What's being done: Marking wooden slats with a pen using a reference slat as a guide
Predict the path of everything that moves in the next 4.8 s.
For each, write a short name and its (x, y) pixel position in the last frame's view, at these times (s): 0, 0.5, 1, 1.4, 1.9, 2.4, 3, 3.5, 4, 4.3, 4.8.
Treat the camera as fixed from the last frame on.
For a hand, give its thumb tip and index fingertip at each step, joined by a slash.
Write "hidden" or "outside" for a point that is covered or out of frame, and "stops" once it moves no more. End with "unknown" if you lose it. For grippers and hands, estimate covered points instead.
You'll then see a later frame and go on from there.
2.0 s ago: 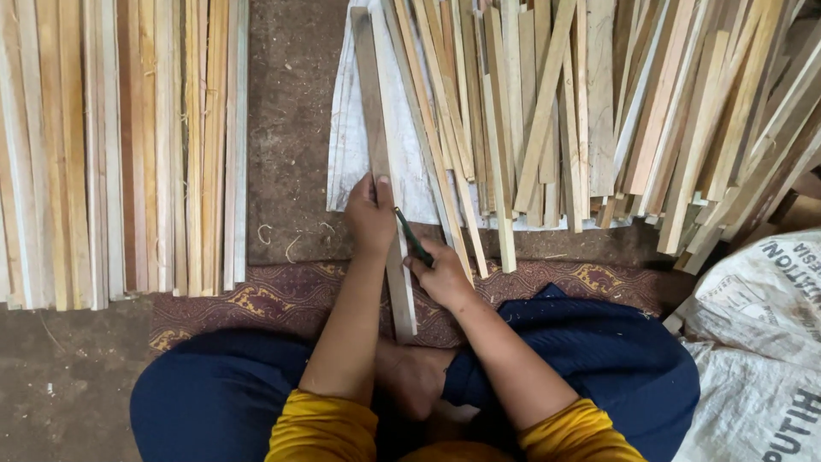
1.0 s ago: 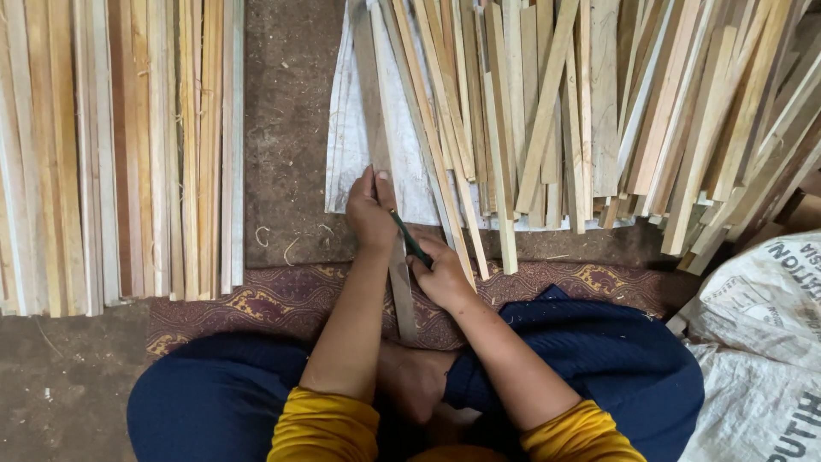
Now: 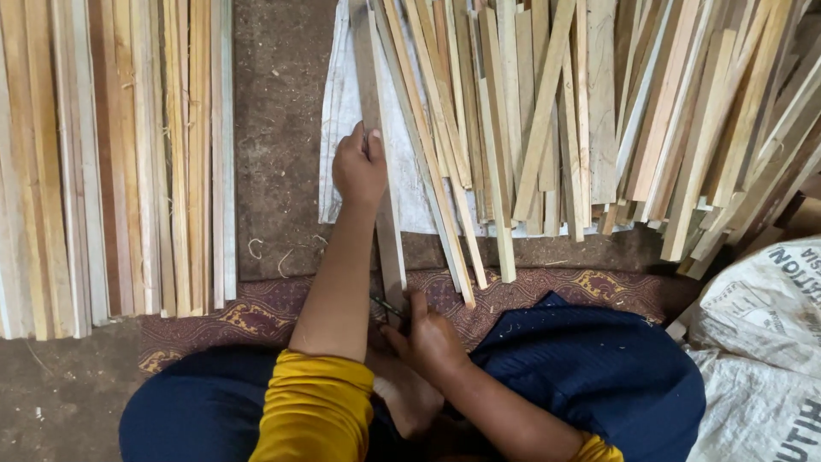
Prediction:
dark brown reference slat: (377, 151) (381, 172) (378, 175) (375, 178) (370, 174) (370, 172) (373, 175) (361, 162) (359, 165) (362, 162) (357, 167)
pale whitish wooden slat: (387, 151) (391, 172) (388, 174) (384, 178) (381, 174) (379, 172) (383, 173) (367, 160) (365, 160) (368, 159) (361, 164)
dark green pencil: (389, 308) (404, 253) (386, 129) (387, 140) (405, 168) (392, 333) (404, 336) (405, 305) (423, 285) (431, 286) (419, 292)
left hand: (371, 135)/(366, 124) (382, 141)/(364, 126) (375, 147)/(363, 133) (371, 152)/(356, 140) (368, 147)/(354, 137) (365, 150)/(354, 139) (366, 153)/(355, 140) (362, 172)/(361, 173) (356, 175)/(356, 172) (353, 176)/(349, 167) (351, 174)/(347, 171)
right hand: (391, 331)/(413, 291) (408, 267)/(411, 245) (384, 154)/(383, 137) (385, 163)/(377, 147) (402, 192)/(396, 180) (392, 346)/(422, 306) (411, 342)/(434, 300) (415, 309)/(434, 284) (429, 289)/(449, 282) (431, 290)/(444, 271) (422, 297)/(439, 278)

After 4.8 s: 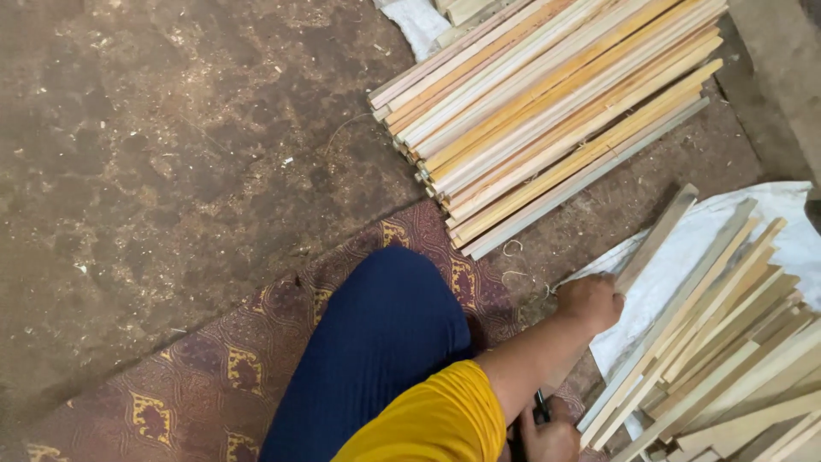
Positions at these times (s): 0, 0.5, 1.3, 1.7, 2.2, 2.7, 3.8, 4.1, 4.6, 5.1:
dark brown reference slat: (618, 293) (619, 319) (615, 306) (606, 318) (608, 313) (621, 317) (620, 315) (606, 304) (607, 305) (622, 314)
pale whitish wooden slat: (625, 296) (627, 326) (624, 313) (614, 323) (613, 319) (625, 322) (623, 322) (609, 311) (610, 311) (626, 322)
dark green pencil: (540, 406) (574, 420) outside stops
black pen: hidden outside outside outside (576, 438) (565, 417) (559, 416) (563, 422) (558, 420) (568, 419)
left hand: (618, 296)/(608, 285) (638, 307)/(625, 289) (640, 298)/(628, 275) (641, 293)/(641, 269) (641, 292)/(641, 269) stops
right hand: (524, 404)/(545, 409) (569, 438)/(584, 437) outside outside/(610, 448) (562, 444)/(582, 444) (555, 411)/(577, 399) (547, 413)/(553, 406) (550, 420)/(541, 412) (543, 412)/(539, 407) (562, 410)/(563, 405)

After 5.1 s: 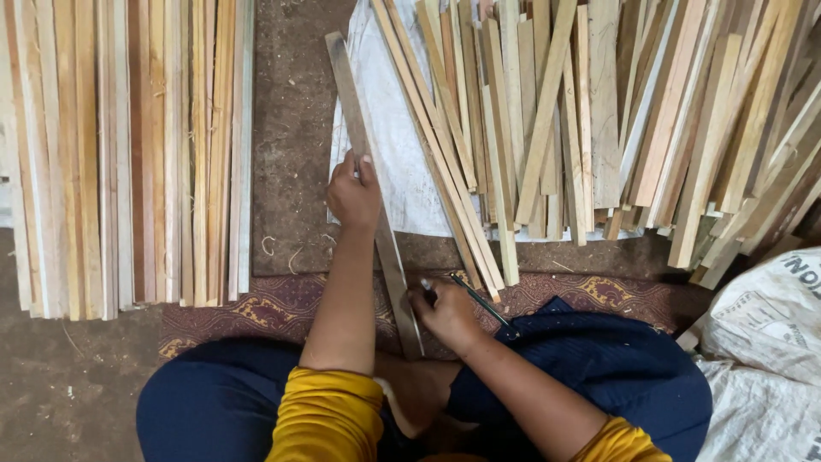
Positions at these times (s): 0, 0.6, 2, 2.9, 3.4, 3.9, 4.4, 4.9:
black pen: (428, 294) (431, 242) stops
right hand: (415, 296)/(421, 288) (407, 252)/(404, 246) stops

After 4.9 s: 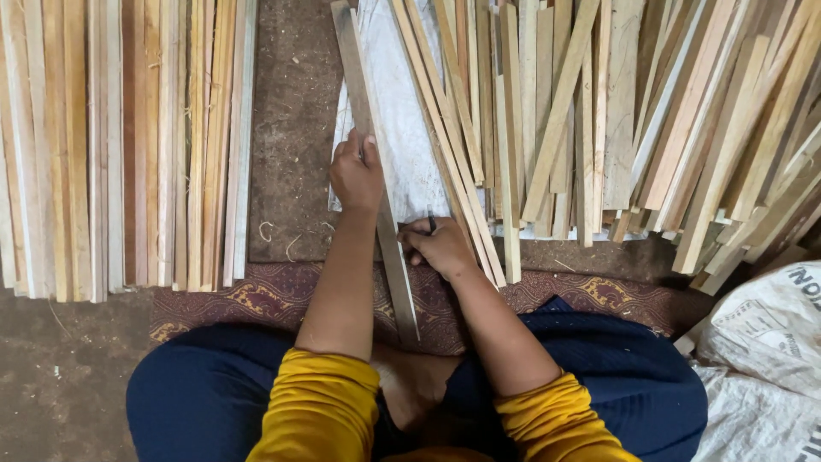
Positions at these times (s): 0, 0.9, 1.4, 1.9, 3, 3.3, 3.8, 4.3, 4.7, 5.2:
dark brown reference slat: (373, 169) (372, 184) (372, 182) (376, 184) (371, 181) (373, 183) (369, 187) (367, 184) (364, 180) (369, 177)
pale whitish wooden slat: (382, 169) (383, 184) (382, 181) (385, 183) (381, 181) (382, 183) (380, 187) (378, 184) stops
black pen: (432, 227) (407, 32) (397, 28) (412, 120) (455, 343) (465, 349) (482, 308) (474, 293) (475, 290) (528, 271)
right hand: (404, 239)/(402, 234) (372, 15)/(375, 8) (363, 19)/(361, 16) (378, 115)/(373, 113) (415, 335)/(414, 331) (433, 354)/(430, 349) (458, 304)/(454, 317) (457, 283)/(449, 297) (463, 274)/(453, 284) (503, 268)/(494, 284)

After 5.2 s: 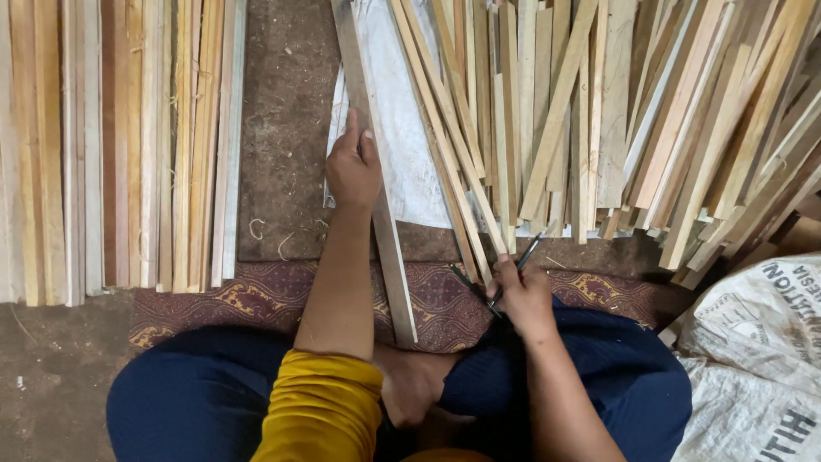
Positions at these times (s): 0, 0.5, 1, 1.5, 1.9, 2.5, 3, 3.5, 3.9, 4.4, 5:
dark brown reference slat: (372, 164) (373, 161) (374, 163) (376, 160) (374, 168) (379, 175) (384, 178) (381, 175) (378, 162) (375, 165) (355, 160)
pale whitish wooden slat: (381, 164) (384, 161) (387, 164) (386, 160) (381, 163) (383, 165) (385, 168) (383, 169) (381, 161) (378, 164) (370, 151)
dark green pencil: (472, 290) (472, 290) (480, 282) (476, 251) (435, 86) outside outside (392, 111) (409, 237) (439, 321) (391, 289)
black pen: (523, 259) (558, 258) stops
left hand: (365, 134)/(352, 109) (369, 133)/(351, 108) (374, 132)/(356, 111) (373, 127)/(356, 106) (368, 125)/(354, 101) (372, 125)/(351, 99) (369, 127)/(354, 107) (371, 130)/(353, 108) (368, 131)/(351, 109) (361, 131)/(346, 109) (355, 147)/(345, 134)
right hand: (507, 256)/(498, 272) (537, 269)/(573, 253) (478, 305)/(485, 293) (459, 239)/(442, 251) (414, 89)/(412, 79) outside outside (383, 121)/(380, 122) (400, 235)/(395, 234) (423, 335)/(419, 338) (395, 313)/(410, 309)

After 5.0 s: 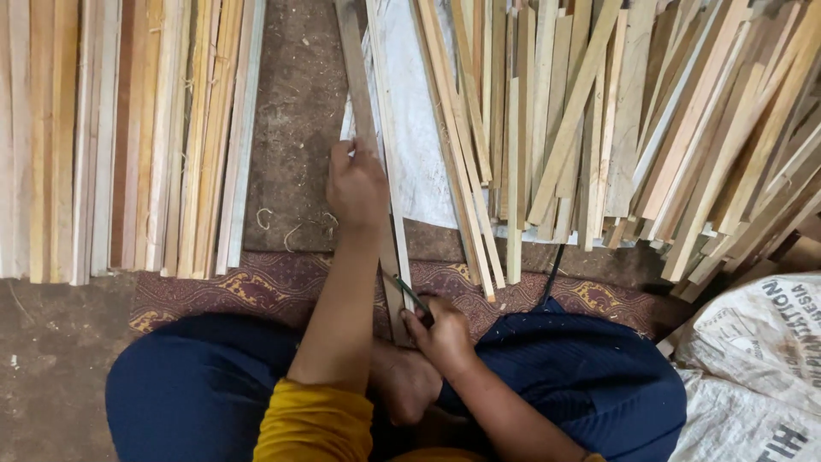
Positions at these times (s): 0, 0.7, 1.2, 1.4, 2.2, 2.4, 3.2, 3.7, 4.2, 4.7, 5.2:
dark brown reference slat: (371, 164) (385, 167) (385, 167) (385, 167) (385, 167) (385, 167) (385, 167) (385, 167) (385, 169) (434, 144) (397, 149)
pale whitish wooden slat: (389, 157) (362, 192) (250, 51) (232, 40) (221, 55) (231, 103) stops
dark green pencil: (408, 293) (418, 192) (277, 16) (258, 15) (326, 163) (421, 220) (511, 256) (422, 299) (406, 288) (448, 278) (423, 276)
light tan wooden slat: (453, 144) (453, 144) (453, 144) (453, 144) (453, 144) (453, 144) (457, 155) (391, 213) (375, 179) (397, 177) (403, 185)
left hand: (374, 152)/(365, 139) (360, 246)/(354, 231) (236, 212)/(224, 197) (225, 196)/(229, 194) (220, 189)/(227, 197) (225, 196)/(228, 199) (322, 241)/(313, 238) (382, 241)/(383, 234) (378, 230)/(372, 218) (408, 234)/(400, 223) (389, 210)/(398, 215)
right hand: (405, 317)/(420, 314) (395, 217)/(392, 226) (259, 51)/(269, 63) (244, 56)/(258, 57) (323, 183)/(323, 198) (418, 250)/(430, 242) (489, 289)/(504, 290) (400, 329)/(414, 326) (399, 319)/(419, 289) (432, 308)/(453, 298) (414, 303)/(438, 287)

